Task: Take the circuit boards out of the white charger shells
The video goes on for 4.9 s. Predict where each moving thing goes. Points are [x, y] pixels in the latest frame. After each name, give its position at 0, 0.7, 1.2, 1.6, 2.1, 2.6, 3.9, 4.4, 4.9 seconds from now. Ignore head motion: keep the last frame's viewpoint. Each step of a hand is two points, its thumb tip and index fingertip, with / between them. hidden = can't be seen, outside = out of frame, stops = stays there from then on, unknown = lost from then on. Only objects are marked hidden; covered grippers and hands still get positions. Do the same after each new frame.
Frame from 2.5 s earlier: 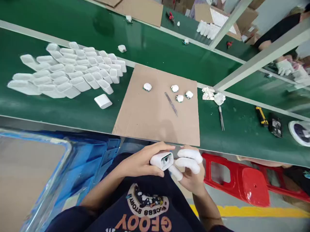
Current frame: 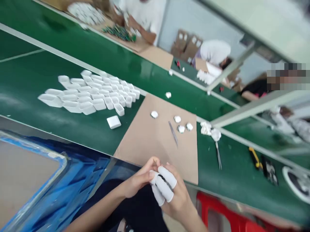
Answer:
white charger shell with circuit board: [155, 177] [191, 106] [203, 112] stops
white charger shell: [114, 122] [114, 122] [124, 127] [135, 139] [157, 158] [163, 165] [164, 162] stops
green circuit board with white top: [168, 95] [168, 95] [174, 105] [162, 142] [179, 142] [175, 156] [174, 151] stops
left hand: [156, 172]/[161, 169] [114, 125]/[111, 122] [123, 129]/[125, 126] [139, 142]/[134, 138] [157, 166]/[161, 150] [163, 173]/[168, 155] [164, 171]/[170, 152] [164, 170]/[171, 154] [165, 170]/[172, 151]
right hand: [164, 188]/[155, 181] [184, 103]/[186, 100] [176, 113]/[175, 109] [164, 153]/[163, 152] [171, 159]/[172, 146] [166, 177]/[173, 160] [166, 171]/[173, 154] [166, 169]/[174, 150] [169, 168]/[174, 153]

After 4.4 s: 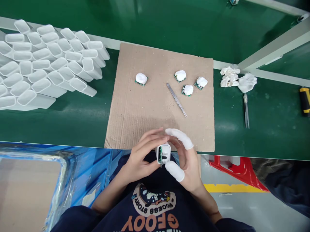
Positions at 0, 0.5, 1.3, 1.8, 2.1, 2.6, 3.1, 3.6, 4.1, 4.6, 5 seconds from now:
white charger shell: [163, 153] [162, 152] [163, 163] [164, 160] [163, 154] [163, 163] [161, 162] [170, 151] [170, 36] [192, 37] [192, 37]
green circuit board with white top: [164, 155] [163, 152] [167, 164] [170, 162] [167, 156] [164, 165] [163, 164] [173, 154] hidden hidden hidden
white charger shell: [83, 87] [83, 87] [83, 87] [83, 87] [83, 87] [83, 87] [83, 87] [83, 87] [83, 87] [87, 91] [131, 127]
left hand: [164, 157]/[168, 139] [165, 156]/[168, 136] [168, 183]/[177, 145] [169, 176]/[179, 146] [167, 169]/[174, 140] [162, 180]/[175, 148] [161, 179]/[171, 149] [166, 178]/[175, 142] [83, 100]/[85, 92] [86, 96]/[90, 94] [129, 134]/[130, 125]
right hand: [163, 162]/[172, 133] [169, 157]/[173, 136] [175, 161]/[177, 159] [178, 158]/[172, 159] [174, 163]/[176, 162] [173, 178]/[169, 165] [176, 185]/[169, 169] [172, 155]/[166, 163] [163, 28]/[167, 30] [154, 68]/[142, 55] [144, 86]/[144, 82]

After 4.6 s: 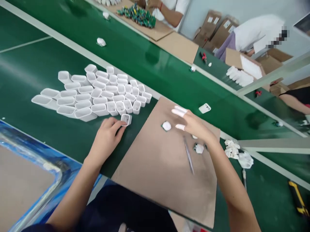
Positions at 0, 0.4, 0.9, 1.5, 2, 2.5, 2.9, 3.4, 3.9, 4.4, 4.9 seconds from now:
white charger shell: [126, 120] [149, 168] [162, 200] [167, 201] [160, 182] [153, 180] [162, 201] [166, 213] [166, 210] [169, 225] outside
green circuit board with white top: [166, 126] [170, 128] [192, 220] [201, 227] [182, 180] [174, 178] [177, 219] [175, 230] [174, 220] [172, 227] outside
left hand: [125, 126]/[127, 124] [146, 176]/[151, 168] [161, 205]/[169, 189] [175, 221]/[174, 191] [160, 189]/[166, 174] [153, 186]/[159, 170] [164, 210]/[171, 189] [169, 223]/[178, 200] [168, 219]/[176, 198] outside/[182, 208] outside/[191, 223]
right hand: [180, 122]/[175, 112] [169, 133]/[170, 130] outside/[196, 208] outside/[207, 217] [177, 178]/[179, 171] [177, 185]/[165, 174] outside/[188, 215] outside/[183, 230] outside/[182, 216] outside/[175, 227] outside/[187, 228]

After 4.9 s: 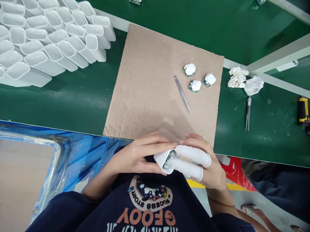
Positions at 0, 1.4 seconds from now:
white charger shell: [165, 161] [161, 147]
green circuit board with white top: [169, 161] [162, 150]
left hand: [168, 174]/[182, 146] [164, 146]/[166, 138]
right hand: [181, 164]/[177, 150] [169, 161]/[167, 154]

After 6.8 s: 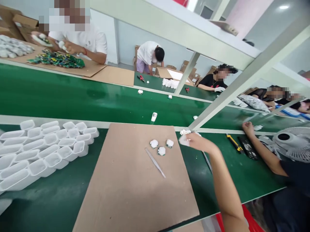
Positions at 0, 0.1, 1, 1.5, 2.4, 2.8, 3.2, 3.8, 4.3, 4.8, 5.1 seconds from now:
white charger shell: hidden hidden [131, 185] [134, 199] [144, 230] outside outside outside outside stops
green circuit board with white top: [184, 140] [213, 135] [192, 170] [167, 197] [166, 229] outside outside outside outside outside outside
right hand: [182, 141]/[183, 142] [202, 130]/[203, 130] [192, 173]/[191, 158] [167, 210]/[172, 183] outside/[168, 214] outside outside outside/[148, 229] outside outside/[150, 225] outside/[151, 222]

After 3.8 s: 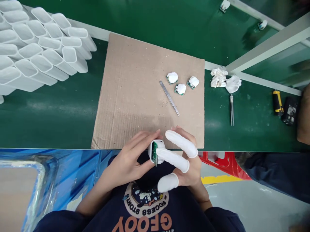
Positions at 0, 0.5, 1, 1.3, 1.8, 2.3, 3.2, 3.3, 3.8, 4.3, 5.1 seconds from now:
green circuit board with white top: [156, 153] [160, 153] [162, 152] [163, 153] [163, 154] [159, 158] [162, 157] [160, 155] [163, 155] [165, 158] [167, 158]
left hand: [156, 156]/[162, 132] [158, 158]/[165, 134] [156, 154]/[165, 131] [158, 155]/[165, 131] [158, 156]/[166, 132] [159, 161]/[162, 142] [157, 159]/[163, 146] [156, 158]/[162, 144] [155, 158]/[164, 139] [160, 167]/[171, 141] [160, 163]/[170, 144]
right hand: [152, 181]/[159, 152] [157, 171]/[157, 154] [158, 159]/[161, 147] [157, 158]/[161, 145] [155, 160]/[159, 145] unknown

